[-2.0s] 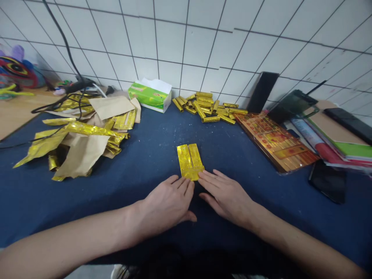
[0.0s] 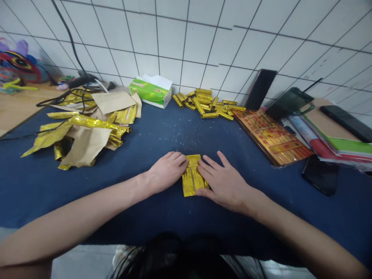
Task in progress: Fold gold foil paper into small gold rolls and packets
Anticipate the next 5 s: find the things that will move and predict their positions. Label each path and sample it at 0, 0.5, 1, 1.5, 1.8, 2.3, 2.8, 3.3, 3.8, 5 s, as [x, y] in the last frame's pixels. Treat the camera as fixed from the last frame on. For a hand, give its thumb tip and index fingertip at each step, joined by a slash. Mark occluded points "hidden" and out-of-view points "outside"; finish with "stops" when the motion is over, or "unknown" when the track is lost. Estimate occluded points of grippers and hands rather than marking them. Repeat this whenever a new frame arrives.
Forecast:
folded gold foil sheet: [194, 175] [193, 175] [196, 174] [197, 176] [194, 173] [195, 173] [194, 173] [195, 173] [195, 173] [194, 163]
left hand: [183, 169]/[187, 164] [188, 182]/[190, 161] [188, 187]/[188, 163] [204, 190]/[203, 154] [187, 187]/[187, 157] [188, 182]/[188, 157] [183, 173]/[185, 163] [185, 183]/[187, 162] [184, 186]/[186, 161] unknown
right hand: [195, 192]/[196, 168] [186, 190]/[185, 160] [199, 183]/[195, 159] [194, 187]/[193, 159] [195, 189]/[194, 158] [200, 173]/[195, 153] [199, 166]/[191, 156] [204, 171]/[194, 161] [202, 175]/[195, 159] [202, 175]/[197, 152]

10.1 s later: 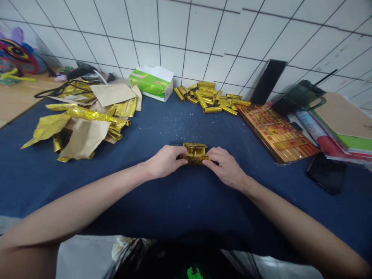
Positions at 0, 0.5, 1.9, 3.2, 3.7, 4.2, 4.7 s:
left hand: [186, 160]/[188, 161] [183, 159]/[188, 147] [185, 159]/[190, 154] [195, 194]/[200, 165] [188, 196]/[198, 167] unknown
right hand: [203, 160]/[209, 168] [203, 158]/[209, 165] [205, 164]/[199, 156] [203, 174]/[197, 161] [203, 176]/[196, 164] [203, 170]/[197, 151] [200, 174]/[195, 148]

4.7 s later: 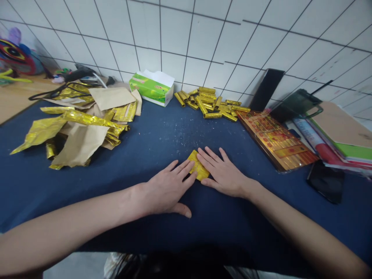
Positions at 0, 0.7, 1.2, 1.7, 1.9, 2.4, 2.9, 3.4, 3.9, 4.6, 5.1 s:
right hand: [201, 182]/[195, 155] [201, 174]/[198, 152] [208, 160]/[205, 156] [209, 174]/[211, 176] [210, 177]/[207, 179] [207, 181]/[197, 179] [205, 178]/[198, 177] [203, 176]/[199, 176] [206, 174]/[205, 175] [206, 173]/[205, 176] [205, 171]/[204, 173]

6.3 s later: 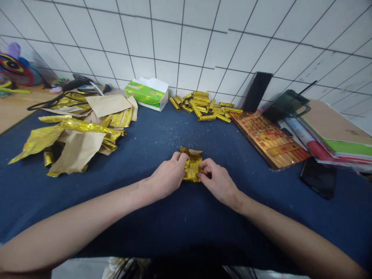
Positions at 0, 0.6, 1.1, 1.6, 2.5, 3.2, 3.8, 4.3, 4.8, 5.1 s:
folded gold foil sheet: [191, 165] [192, 167] [192, 168] [190, 171] [190, 169] [190, 170] [192, 171] [192, 173] stops
left hand: [183, 172]/[186, 162] [181, 172]/[187, 164] [182, 171]/[183, 169] [188, 196]/[189, 190] [193, 220]/[199, 188] [195, 227]/[197, 190] [186, 176]/[179, 179] [183, 176]/[180, 177] [186, 186]/[190, 182] [188, 198]/[193, 185]
right hand: [203, 174]/[200, 171] [203, 174]/[201, 174] [202, 174]/[201, 177] [203, 174]/[202, 176] [197, 201]/[193, 183] [200, 207]/[198, 184] [198, 209]/[198, 182] [196, 214]/[197, 185] [196, 215]/[196, 186] [196, 223]/[195, 191]

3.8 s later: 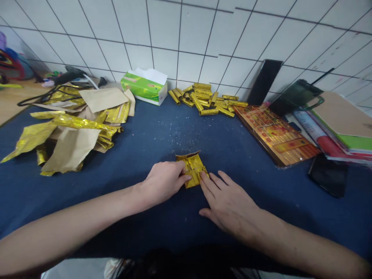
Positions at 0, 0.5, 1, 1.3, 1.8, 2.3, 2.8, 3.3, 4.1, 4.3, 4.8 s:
folded gold foil sheet: [192, 169] [193, 170] [194, 169] [195, 172] [195, 172] [195, 173] [196, 174] [199, 178] [195, 181] [196, 182] [193, 176]
left hand: [187, 174]/[180, 177] [184, 174]/[181, 175] [187, 185]/[191, 181] [188, 197]/[194, 184] [193, 198]/[186, 181] [186, 173]/[184, 179] [183, 174]/[183, 176] [183, 191]/[185, 186] [184, 189]/[190, 181] [186, 190]/[200, 174] [189, 189]/[190, 170]
right hand: [199, 208]/[199, 180] [197, 214]/[198, 184] [197, 215]/[198, 184] [197, 223]/[196, 190] [198, 224]/[198, 191] [197, 223]/[198, 191] [197, 222]/[198, 190] [195, 250]/[192, 213] [193, 223]/[192, 181] [193, 227]/[190, 183] [199, 216]/[190, 176]

